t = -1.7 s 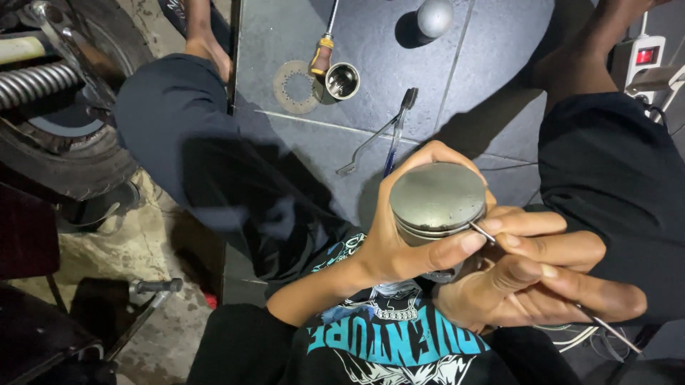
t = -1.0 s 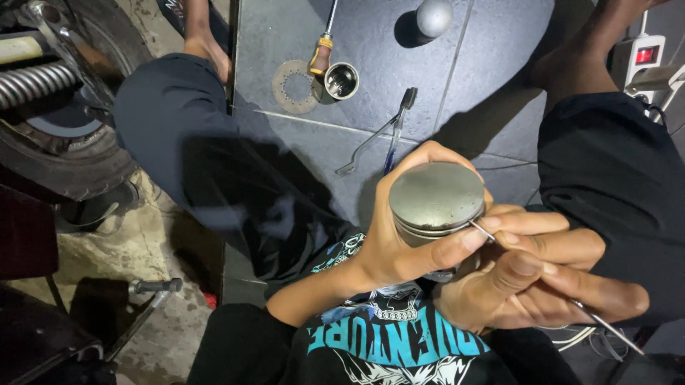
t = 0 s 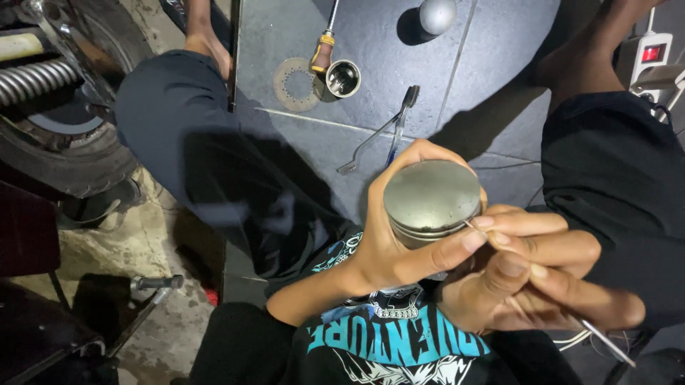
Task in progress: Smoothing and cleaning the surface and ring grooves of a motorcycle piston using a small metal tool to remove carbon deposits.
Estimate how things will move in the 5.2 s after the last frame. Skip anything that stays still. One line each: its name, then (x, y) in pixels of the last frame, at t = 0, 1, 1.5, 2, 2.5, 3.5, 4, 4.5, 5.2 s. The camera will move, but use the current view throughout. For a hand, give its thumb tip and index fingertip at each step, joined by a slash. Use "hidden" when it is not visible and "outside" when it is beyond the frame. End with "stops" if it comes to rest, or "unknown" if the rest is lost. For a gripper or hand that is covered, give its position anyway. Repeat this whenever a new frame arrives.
thin metal scraping pick: (550, 293) (541, 276) (541, 285) (539, 274) (543, 285) (557, 252) (558, 250) (558, 248) (558, 265)
left hand: (473, 240)/(465, 174) (462, 232)/(465, 177) (465, 237)/(466, 179) (461, 234)/(464, 176) (463, 239)/(465, 182) (475, 232)/(462, 170) (477, 233)/(462, 170) (478, 236)/(460, 172) (472, 246)/(468, 184)
right hand: (512, 251)/(589, 277) (513, 238)/(558, 265) (515, 237)/(568, 272) (507, 241)/(556, 262) (511, 241)/(582, 271) (528, 224)/(570, 239) (530, 221)/(570, 235) (532, 223)/(567, 234) (537, 250)/(571, 250)

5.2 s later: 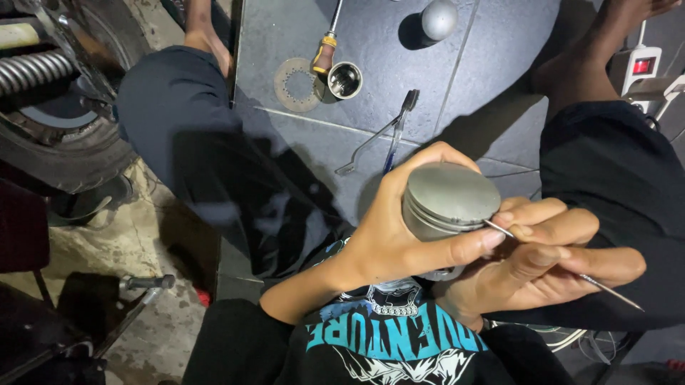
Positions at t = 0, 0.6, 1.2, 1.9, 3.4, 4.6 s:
gray metal piston: (449, 210) (440, 203) (439, 200) (433, 198) (426, 195) (425, 195)
thin metal scraping pick: (564, 265) (560, 262) (559, 270) (555, 276) (548, 254) (551, 265)
left hand: (481, 245)/(477, 184) (480, 241)/(465, 175) (478, 238)/(460, 166) (489, 236)/(450, 162) (475, 228)/(444, 166) (481, 229)/(447, 163)
right hand: (545, 250)/(576, 251) (533, 243)/(569, 246) (527, 240)/(567, 252) (525, 250)/(567, 259) (521, 225)/(551, 236) (515, 237)/(554, 246)

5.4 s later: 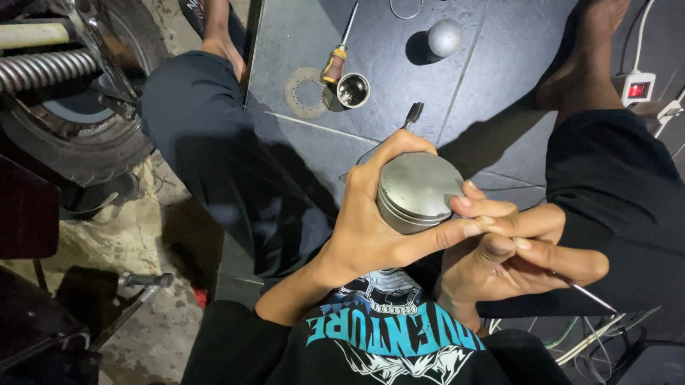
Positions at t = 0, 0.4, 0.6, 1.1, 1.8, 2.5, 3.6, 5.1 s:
gray metal piston: (418, 195) (421, 196) (423, 194) (429, 198) (424, 199) (423, 206) (429, 210) (436, 202)
thin metal scraping pick: (537, 262) (535, 266) (538, 254) (543, 254) (541, 270) (537, 271) (545, 249) (540, 237)
left hand: (473, 231)/(441, 166) (478, 233)/(443, 169) (473, 232)/(446, 171) (478, 241)/(455, 174) (478, 236)/(447, 170) (468, 245)/(451, 183) (432, 186)/(449, 176) (471, 228)/(453, 168)
right hand: (501, 239)/(542, 240) (502, 234)/(541, 243) (502, 231)/(542, 237) (508, 233)/(550, 240) (508, 220)/(545, 245) (505, 235)/(543, 256) (510, 221)/(553, 229) (514, 217)/(543, 218)

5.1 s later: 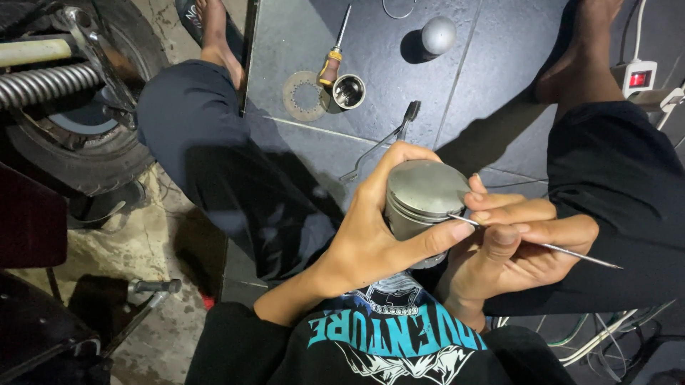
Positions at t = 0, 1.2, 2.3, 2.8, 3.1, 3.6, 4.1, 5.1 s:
gray metal piston: (426, 209) (418, 204) (417, 202) (415, 201) (415, 201) (412, 197) stops
thin metal scraping pick: (534, 242) (531, 242) (532, 238) (528, 242) (528, 240) (529, 242) (526, 236) (517, 228)
left hand: (461, 235)/(443, 174) (459, 240)/(437, 177) (458, 236)/(432, 173) (459, 238)/(432, 172) (459, 236)/(431, 171) (458, 236)/(427, 169) (458, 236)/(426, 164) (457, 229)/(423, 171)
right hand: (506, 222)/(538, 222) (496, 229)/(530, 226) (488, 231)/(524, 224) (492, 228)/(527, 226) (493, 224)/(529, 224) (488, 232)/(526, 224) (485, 230)/(518, 220) (479, 214)/(511, 214)

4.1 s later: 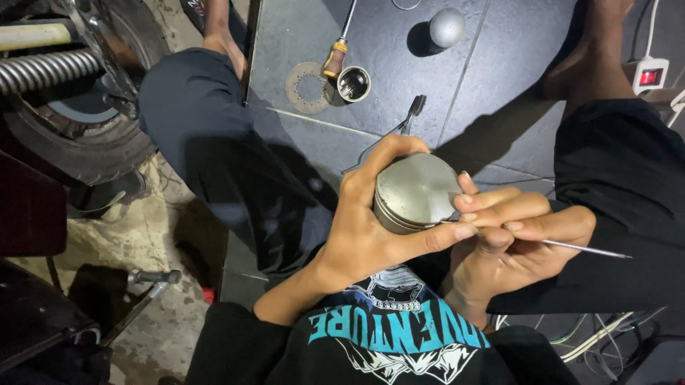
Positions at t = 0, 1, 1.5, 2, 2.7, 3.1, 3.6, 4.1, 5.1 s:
left hand: (466, 237)/(435, 162) (466, 231)/(431, 169) (465, 235)/(434, 170) (467, 235)/(434, 169) (471, 235)/(433, 174) stops
right hand: (494, 232)/(528, 223) (488, 215)/(521, 216) (491, 227)/(525, 220) (495, 230)/(534, 224) (494, 233)/(532, 227) (500, 230)/(533, 223) (497, 230)/(532, 221) stops

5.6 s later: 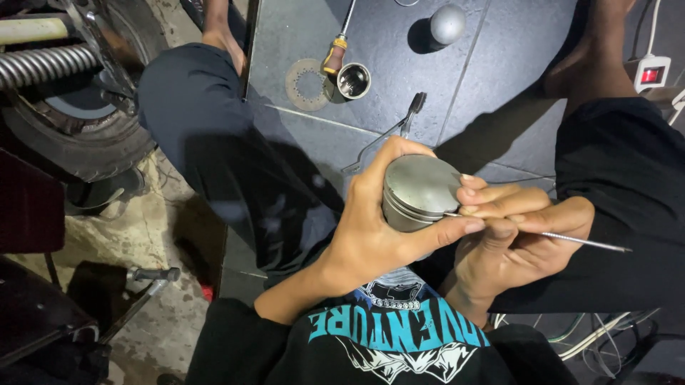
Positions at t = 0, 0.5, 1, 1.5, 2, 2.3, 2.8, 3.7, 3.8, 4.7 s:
gray metal piston: (422, 198) (422, 200) (423, 200) (424, 201) (421, 199) (421, 198) (418, 195) (407, 200) stops
thin metal scraping pick: (537, 232) (541, 237) (540, 243) (537, 245) (537, 236) (544, 246) (544, 266) (539, 268) (543, 269) (534, 268)
left hand: (470, 232)/(439, 171) (470, 236)/(440, 172) (476, 239)/(442, 173) (473, 235)/(441, 172) (471, 239)/(442, 171) (470, 236)/(440, 167) (474, 238)/(426, 162) (465, 242)/(411, 159) stops
right hand: (496, 220)/(529, 215) (497, 231)/(532, 219) (498, 230)/(536, 226) (496, 224)/(533, 225) (501, 219)/(533, 216) (509, 220)/(542, 223) (500, 238)/(545, 231) (495, 255)/(541, 243) (497, 258)/(541, 243) (494, 248)/(542, 243)

